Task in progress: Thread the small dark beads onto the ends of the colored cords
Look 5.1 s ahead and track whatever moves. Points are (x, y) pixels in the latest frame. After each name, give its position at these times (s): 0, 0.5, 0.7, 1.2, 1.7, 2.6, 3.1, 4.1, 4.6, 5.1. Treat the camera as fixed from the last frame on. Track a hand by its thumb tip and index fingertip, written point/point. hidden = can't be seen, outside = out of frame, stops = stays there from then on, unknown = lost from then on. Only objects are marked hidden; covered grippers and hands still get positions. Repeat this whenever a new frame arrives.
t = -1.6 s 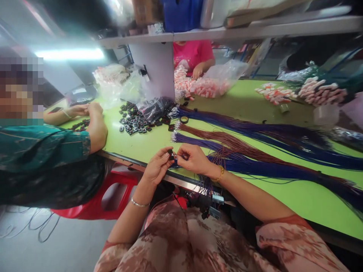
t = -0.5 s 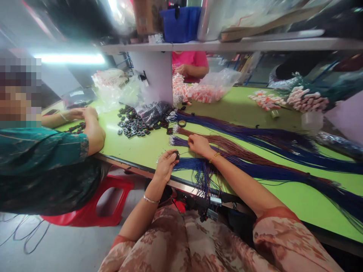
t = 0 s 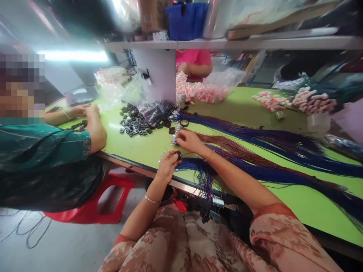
small black bead connector: (178, 155) (176, 154) (176, 155) (178, 156) (177, 156) (179, 155) (182, 154) (180, 155) (182, 157) (183, 164)
left hand: (179, 155)/(178, 151) (176, 155)/(176, 150) (176, 155)/(176, 150) (179, 157)/(177, 153) (179, 156)/(176, 153) (181, 155)/(178, 152) (182, 154)/(180, 152) (179, 154)/(178, 151) (183, 156)/(181, 152) (189, 165)/(188, 158)
right hand: (178, 139)/(178, 141) (183, 156)/(185, 158) (182, 157)/(184, 159) (182, 159)/(183, 160) (181, 159)/(182, 161) (193, 129)/(192, 129) (187, 126)/(187, 126) (186, 154)/(188, 157) (186, 156)/(187, 159) (188, 151)/(189, 155)

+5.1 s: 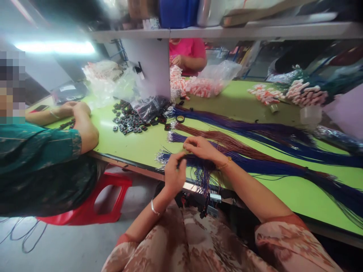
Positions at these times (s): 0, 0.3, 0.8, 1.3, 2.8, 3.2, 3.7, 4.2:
small black bead connector: hidden hidden hidden (141, 140) (156, 156) (165, 160) (166, 159) (169, 159)
left hand: (186, 161)/(185, 154) (225, 218)/(236, 210) (137, 134)/(139, 129) (143, 144)/(143, 136) (155, 158)/(154, 152) (164, 160)/(165, 154) (165, 160)/(165, 154) (168, 159)/(166, 156)
right hand: (185, 147)/(185, 151) (176, 162)/(177, 161) (178, 159)/(178, 160) (180, 157)/(180, 156) (169, 154)/(168, 156) (173, 162)/(173, 162) stops

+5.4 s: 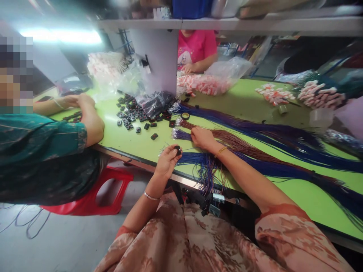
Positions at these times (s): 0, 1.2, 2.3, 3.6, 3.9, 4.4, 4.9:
left hand: (177, 150)/(176, 147) (178, 151)/(177, 148) (178, 145)/(176, 142) (179, 147)/(176, 144) (181, 147)/(177, 144) stops
right hand: (192, 135)/(193, 134) (189, 132)/(188, 133) (183, 132)/(184, 134) (184, 148)/(185, 149) (184, 149)/(185, 150) (185, 145)/(185, 148) (191, 124)/(192, 126)

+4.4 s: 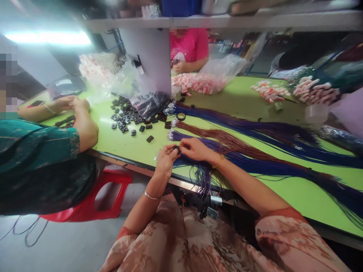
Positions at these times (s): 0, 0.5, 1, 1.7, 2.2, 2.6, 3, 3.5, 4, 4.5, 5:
small black bead connector: (150, 138) (150, 138) (150, 138) (150, 138) (150, 138) (150, 138) (150, 138) (149, 139) (146, 144) (160, 152) (165, 154)
left hand: (179, 149)/(175, 146) (178, 146)/(175, 143) (177, 146)/(174, 143) (176, 146)/(174, 142) (179, 146)/(176, 143) (183, 151)/(180, 145) (202, 180)/(209, 173) (148, 142)/(149, 138) (147, 145)/(142, 141) (160, 152)/(160, 147) (165, 154)/(165, 148)
right hand: (181, 147)/(181, 149) (187, 124)/(188, 126) (175, 130)/(176, 131) (182, 144)/(185, 148) (183, 147)/(183, 149) (186, 141)/(185, 145) (178, 156)/(179, 157) (182, 156)/(180, 155) (186, 150)/(188, 151) (169, 152)/(171, 153) (174, 155)/(176, 158)

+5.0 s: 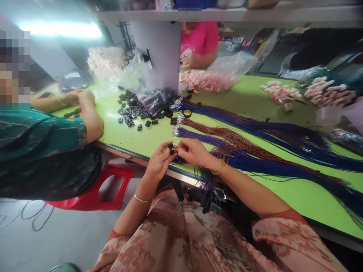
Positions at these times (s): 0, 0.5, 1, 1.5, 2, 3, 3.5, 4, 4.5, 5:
small black bead connector: (171, 149) (172, 148) (175, 152) (177, 146) (177, 145) (178, 146) (179, 148) (181, 144) stops
left hand: (171, 149)/(171, 143) (174, 151)/(172, 144) (177, 151)/(174, 146) (178, 146)/(176, 142) (177, 146)/(175, 142) (178, 147)/(176, 142) (181, 147)/(178, 143) stops
right hand: (179, 150)/(182, 154) (178, 150)/(183, 155) (179, 154)/(180, 156) (192, 133)/(192, 134) (178, 133)/(177, 135) (182, 148)/(185, 152) (183, 150)/(185, 152) (194, 125)/(194, 126) (182, 126)/(181, 127) (188, 145)/(189, 145)

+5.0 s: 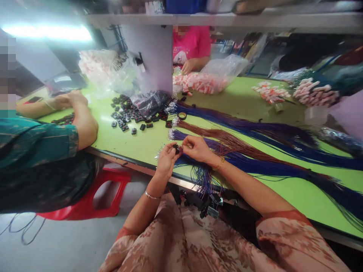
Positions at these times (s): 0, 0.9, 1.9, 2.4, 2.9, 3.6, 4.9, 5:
small black bead connector: (143, 127) (143, 127) (143, 127) (140, 128) (145, 135) (146, 147) (167, 154) (168, 154)
left hand: (177, 148)/(175, 144) (178, 150)/(177, 146) (224, 212)/(241, 209) (146, 133)/(149, 126) (144, 135)/(147, 130) (145, 146)/(144, 142) (169, 154)/(168, 148) (171, 155)/(170, 149)
right hand: (184, 148)/(185, 149) (182, 152)/(182, 153) (181, 153)/(180, 153) (180, 156)/(179, 156) (180, 156)/(181, 157) (181, 152)/(181, 153) (175, 156)/(178, 159) (175, 157)/(178, 160)

